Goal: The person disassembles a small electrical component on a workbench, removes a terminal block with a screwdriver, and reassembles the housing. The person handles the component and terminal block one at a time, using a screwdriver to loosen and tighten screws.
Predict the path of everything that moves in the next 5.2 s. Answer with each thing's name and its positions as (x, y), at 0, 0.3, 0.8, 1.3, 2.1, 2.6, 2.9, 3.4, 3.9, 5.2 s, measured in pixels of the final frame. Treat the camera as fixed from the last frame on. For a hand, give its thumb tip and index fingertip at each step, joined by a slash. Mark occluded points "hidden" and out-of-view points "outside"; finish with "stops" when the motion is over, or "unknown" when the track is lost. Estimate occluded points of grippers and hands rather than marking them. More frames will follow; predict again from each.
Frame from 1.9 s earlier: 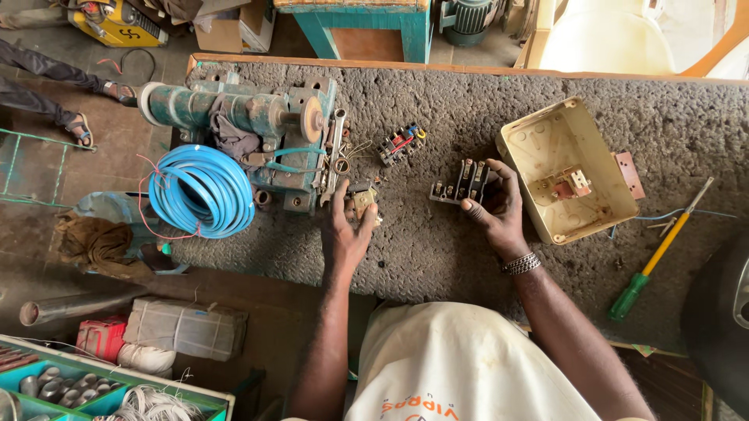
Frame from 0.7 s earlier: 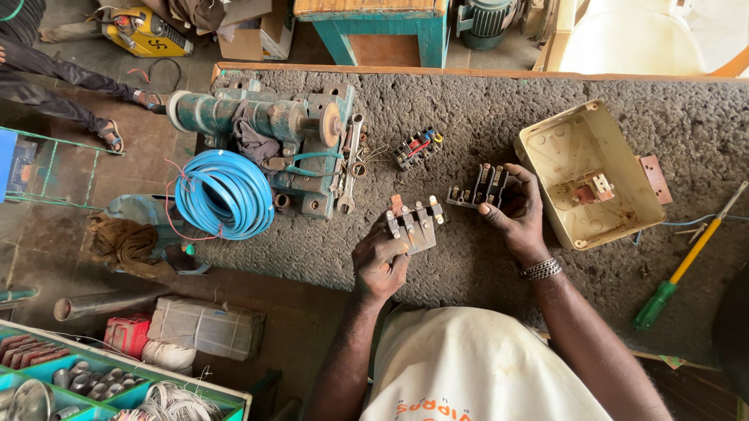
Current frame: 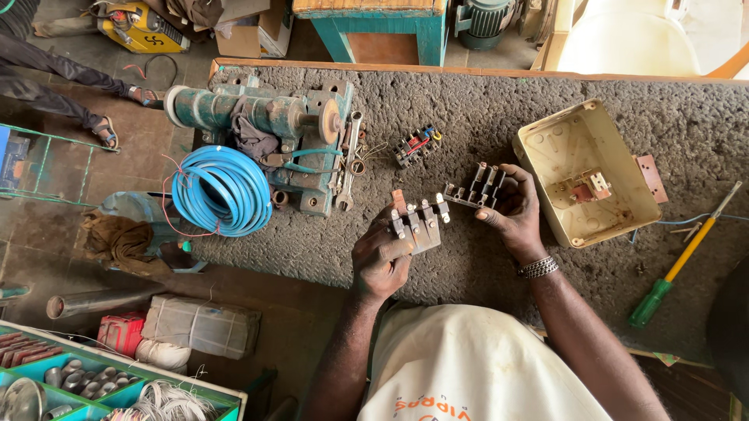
grey contact carrier with cream bracket: (419, 223) (413, 219) (399, 209) (372, 219) (395, 206) (386, 205) (390, 211) stops
dark terminal block: (476, 188) (473, 190) (472, 190) (467, 190) (466, 192) (466, 193) (468, 192) (459, 201) (464, 216) (497, 210)
green and yellow screwdriver: (682, 257) (682, 257) (682, 257) (682, 257) (682, 257) (682, 257) (682, 257) (682, 257) (698, 251) (745, 272)
left hand: (411, 236)/(407, 240) (409, 237)/(400, 237) (402, 231)/(386, 228) (368, 214)/(356, 195) (402, 217)/(378, 187) (389, 220)/(376, 187) (411, 219)/(402, 198) (434, 186)/(463, 191) (463, 199)/(475, 195) (510, 233)/(500, 207)
right hand: (477, 214)/(501, 166) (474, 217)/(497, 170) (473, 215)/(496, 169) (469, 215)/(491, 170) (465, 217)/(490, 172) (467, 218)/(491, 172) (467, 217)/(494, 174) (475, 239)/(486, 211) (655, 272)/(667, 263) outside

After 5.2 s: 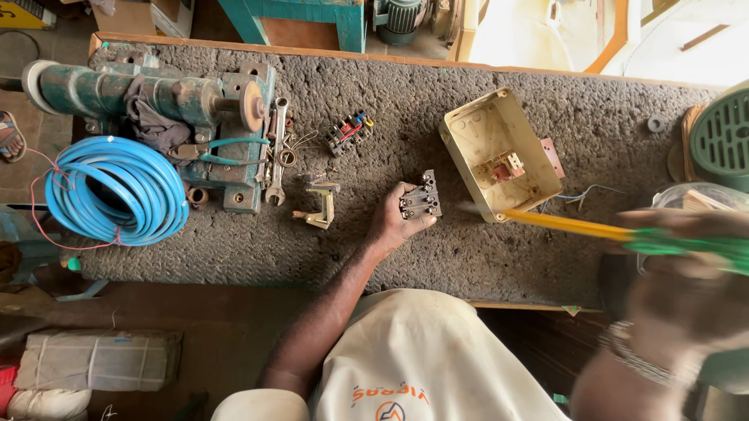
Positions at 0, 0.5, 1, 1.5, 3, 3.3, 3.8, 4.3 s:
dark terminal block: (420, 199) (422, 202) (420, 203) (420, 201) (426, 210) (431, 203) (428, 204) (443, 217)
green and yellow screwdriver: (620, 234) (508, 210) (476, 220) (465, 192) (394, 203) (417, 186) (430, 194) (416, 197)
left hand: (433, 220)/(422, 195) (437, 223)/(422, 194) (434, 224)/(421, 197) (434, 221)/(420, 196) (446, 227)/(426, 203) (447, 223)/(428, 200) (444, 224)/(426, 199) (455, 237)/(435, 213)
right hand: (671, 246)/(729, 232) (523, 211)/(575, 195) (485, 233)/(490, 226) (461, 185)/(508, 151) (438, 222)/(434, 216) (481, 152)/(468, 151) (482, 187)/(474, 166) (488, 184)/(472, 179)

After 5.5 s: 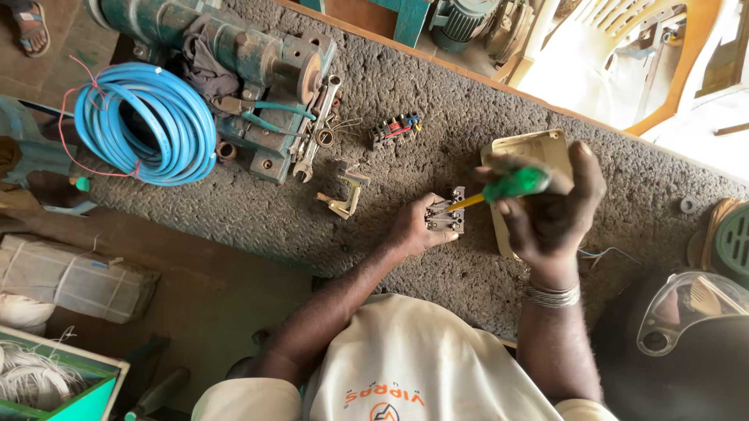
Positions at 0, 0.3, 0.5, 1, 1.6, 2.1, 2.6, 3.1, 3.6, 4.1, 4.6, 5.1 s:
green and yellow screwdriver: (491, 193) (506, 181) (498, 183) (491, 189) (488, 186) (481, 198) (487, 189) (487, 201) (490, 181) (497, 198) (489, 201) (508, 174)
right hand: (500, 200)/(569, 147) (474, 188)/(485, 150) (472, 199)/(487, 162) (464, 208)/(461, 182) (455, 203)/(463, 184) (450, 207)/(458, 188) (465, 202)/(457, 188) (452, 207)/(462, 198) (457, 197)/(462, 185) (454, 199)/(471, 205) (459, 223)/(451, 196) (483, 190)/(511, 148)

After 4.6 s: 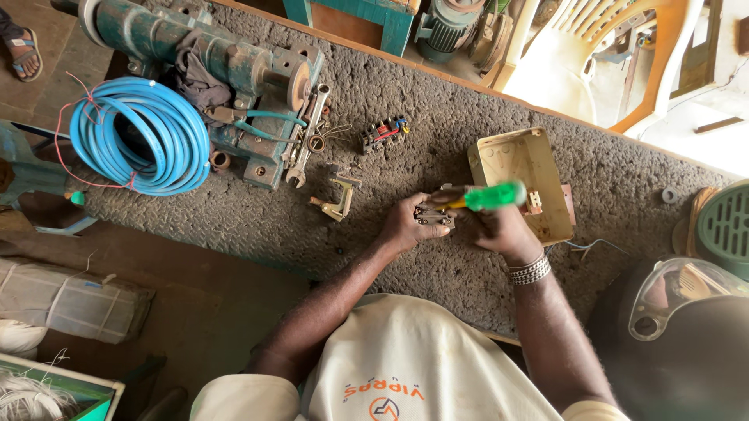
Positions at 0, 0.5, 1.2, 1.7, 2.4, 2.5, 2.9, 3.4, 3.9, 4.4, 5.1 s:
green and yellow screwdriver: (477, 200) (494, 172) (471, 203) (466, 182) (485, 173) (481, 179) (448, 198) (459, 200) (469, 186) (477, 180) (476, 196)
right hand: (450, 223)/(440, 197) (471, 189)/(496, 148) (543, 181)/(519, 166) (461, 184)/(482, 150) (478, 154)/(517, 119) (471, 168)/(510, 132) (511, 172)/(486, 184) (525, 182)/(506, 180) (525, 151)/(504, 152) (527, 169)/(516, 145) (494, 201)/(505, 171)

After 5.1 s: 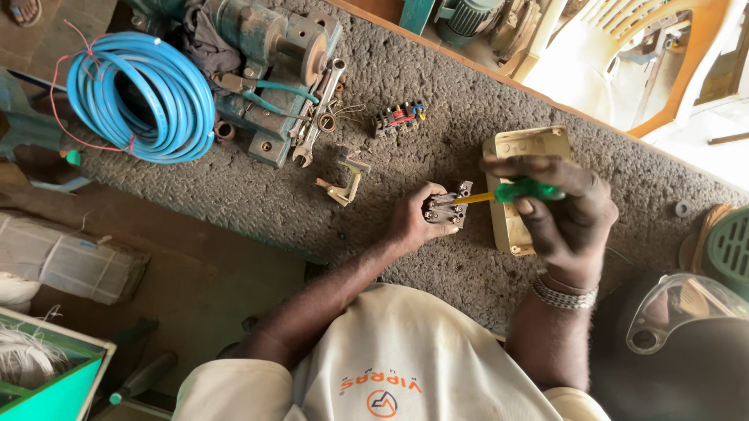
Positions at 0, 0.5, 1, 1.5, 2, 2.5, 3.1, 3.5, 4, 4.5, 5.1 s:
green and yellow screwdriver: (501, 194) (506, 197) (510, 191) (504, 189) (509, 197) (552, 225) (529, 219) (511, 228) (504, 232) (494, 218) (487, 218)
left hand: (455, 230)/(443, 196) (455, 225)/(443, 192) (456, 223)/(444, 193) (456, 222)/(438, 181) (455, 225)/(446, 191) (450, 220)/(436, 186) (449, 218)/(440, 185) (448, 219)/(438, 187) (447, 222)/(439, 189) (450, 218)/(439, 186) (451, 216)/(440, 183)
right hand: (521, 201)/(536, 170) (509, 209)/(533, 181) (538, 195)/(557, 161) (493, 210)/(579, 184) (509, 194)/(585, 167) (553, 219)/(641, 221) (532, 215)/(607, 211) (503, 233)/(575, 220) (539, 258)/(552, 230) (549, 237)/(535, 220) (478, 231)/(493, 201)

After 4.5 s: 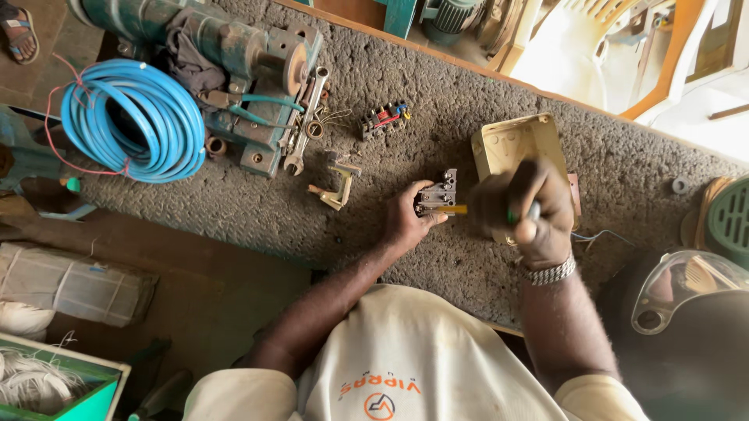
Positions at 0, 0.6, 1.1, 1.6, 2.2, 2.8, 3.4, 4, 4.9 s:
green and yellow screwdriver: (480, 210) (476, 210) (474, 193) (474, 179) (478, 175) (480, 173) (484, 180) (468, 187) (487, 187)
right hand: (534, 225)/(521, 208) (468, 224)/(479, 194) (449, 202)/(461, 172) (453, 201)/(460, 175) (453, 188)/(456, 166) (463, 194)/(459, 173) (460, 192)/(462, 176) (456, 195)/(454, 183) (458, 193)/(460, 182)

